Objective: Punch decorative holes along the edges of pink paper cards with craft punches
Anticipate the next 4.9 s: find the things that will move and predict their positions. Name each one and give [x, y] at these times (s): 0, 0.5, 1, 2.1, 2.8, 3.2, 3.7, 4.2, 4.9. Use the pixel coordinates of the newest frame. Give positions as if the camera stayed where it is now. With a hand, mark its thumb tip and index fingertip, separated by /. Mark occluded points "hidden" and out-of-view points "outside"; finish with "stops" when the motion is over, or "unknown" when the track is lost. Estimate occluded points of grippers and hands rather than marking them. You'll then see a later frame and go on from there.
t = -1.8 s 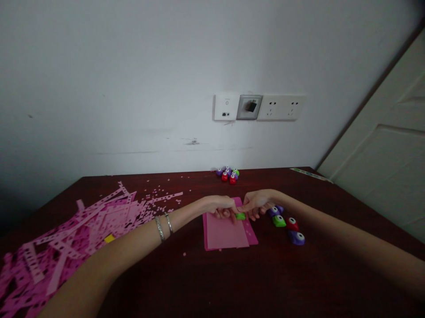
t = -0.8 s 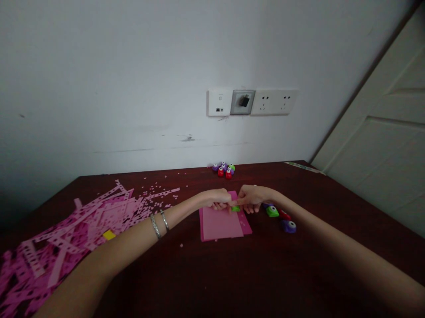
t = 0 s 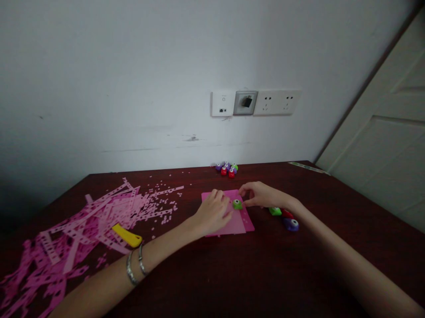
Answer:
green craft punch: [237, 205] [237, 205] [237, 204] [254, 197] stops
red craft punch: [232, 173] [232, 173] [232, 173] [232, 173] [232, 173] [231, 173] [231, 174] [233, 173] [243, 158]
left hand: [233, 211]/[229, 203] [233, 231]/[231, 203] unknown
right hand: [240, 205]/[239, 199] [240, 209]/[239, 204] [240, 208]/[239, 204] [257, 199]/[256, 196] [233, 174]/[237, 176] [229, 175]/[234, 173] [229, 176]/[234, 174] [232, 174]/[237, 173] [242, 163]/[247, 167]

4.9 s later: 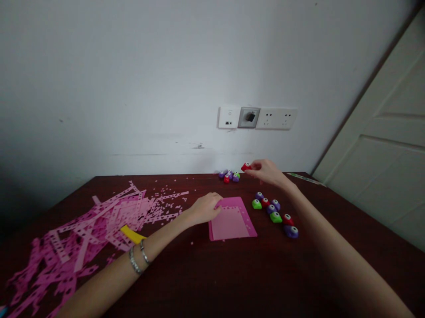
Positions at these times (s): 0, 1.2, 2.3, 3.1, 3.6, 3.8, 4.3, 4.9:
red craft punch: [246, 167] [250, 200] [247, 207] [245, 208] stops
left hand: [218, 207]/[224, 202] [214, 204]/[215, 206] [212, 208]/[210, 209] stops
right hand: [245, 172]/[249, 175] [251, 204]/[257, 206] [249, 211]/[249, 213] [246, 213]/[243, 212] [246, 214]/[242, 213] [246, 214]/[242, 213] [246, 215]/[241, 213] [246, 215]/[239, 211]

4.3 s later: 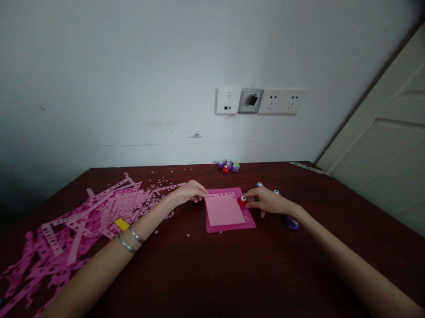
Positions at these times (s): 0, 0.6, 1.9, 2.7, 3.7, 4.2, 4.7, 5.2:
left hand: [208, 197]/[209, 197] [209, 197]/[209, 198] [232, 217]/[225, 200] [232, 210]/[227, 197] [240, 199]/[233, 206] [242, 203]/[238, 207] stops
right hand: [245, 206]/[240, 204] [245, 207]/[238, 202] [244, 209]/[241, 207] [245, 211]/[238, 200] [243, 201]/[252, 208] [239, 200]/[251, 209] stops

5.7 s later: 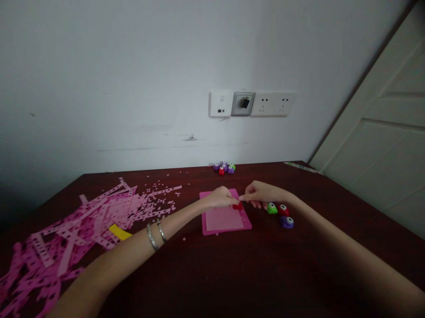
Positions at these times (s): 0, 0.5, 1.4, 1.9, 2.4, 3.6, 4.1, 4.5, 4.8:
left hand: [239, 202]/[230, 206] [229, 202]/[221, 208] [241, 204]/[231, 208] [234, 198]/[228, 202] [226, 230]/[225, 202] [228, 231]/[224, 203] [221, 200]/[219, 198] [219, 205]/[220, 207] [218, 205]/[220, 206]
right hand: [239, 200]/[251, 204] [237, 200]/[249, 206] [235, 206]/[246, 210] [233, 205]/[246, 209] [241, 210]/[237, 202] [241, 207]/[239, 205] [242, 203]/[239, 198] stops

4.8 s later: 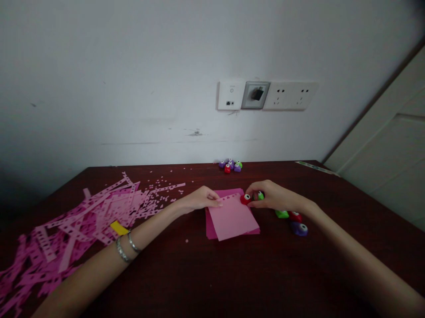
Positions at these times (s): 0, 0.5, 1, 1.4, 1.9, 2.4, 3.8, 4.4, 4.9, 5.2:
red craft punch: [246, 199] [246, 199] [247, 197] [249, 197] [254, 202] [256, 202] [253, 195] hidden hidden hidden
left hand: [223, 206]/[225, 207] [224, 206]/[225, 208] [224, 204]/[225, 205] [223, 204]/[225, 204] [220, 202]/[222, 201] [230, 226]/[230, 203] [229, 226]/[229, 202] [217, 190]/[219, 184] unknown
right hand: [250, 205]/[246, 199] [250, 205]/[246, 199] [250, 203]/[246, 198] [250, 203]/[251, 201] [257, 205]/[251, 201] [259, 206]/[255, 202] [255, 198]/[253, 196] [248, 198]/[254, 204] stops

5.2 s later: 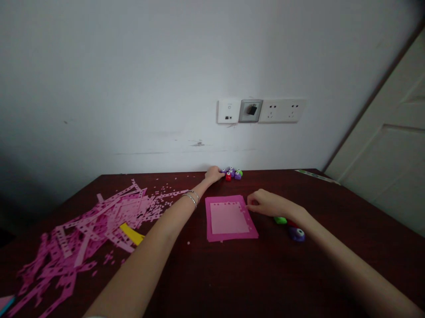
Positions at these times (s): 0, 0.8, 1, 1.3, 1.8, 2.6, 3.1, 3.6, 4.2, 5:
purple craft punch: [222, 172] [221, 165] [225, 172] [231, 196] [235, 203] [239, 208] [254, 213] [252, 213] [250, 212] [247, 211]
left hand: [225, 175]/[221, 177] [224, 166]/[220, 167] [226, 177]/[223, 175] [232, 200]/[230, 196] [235, 209]/[234, 204] [231, 206]/[230, 202] [216, 207]/[214, 205] stops
right hand: [248, 206]/[252, 212] [251, 200]/[258, 207] [254, 198]/[259, 203] [255, 197]/[259, 202] [244, 207]/[241, 201] [243, 214]/[243, 209] [257, 218]/[259, 214] [255, 218]/[255, 215] [253, 217]/[253, 215] [251, 216]/[249, 213]

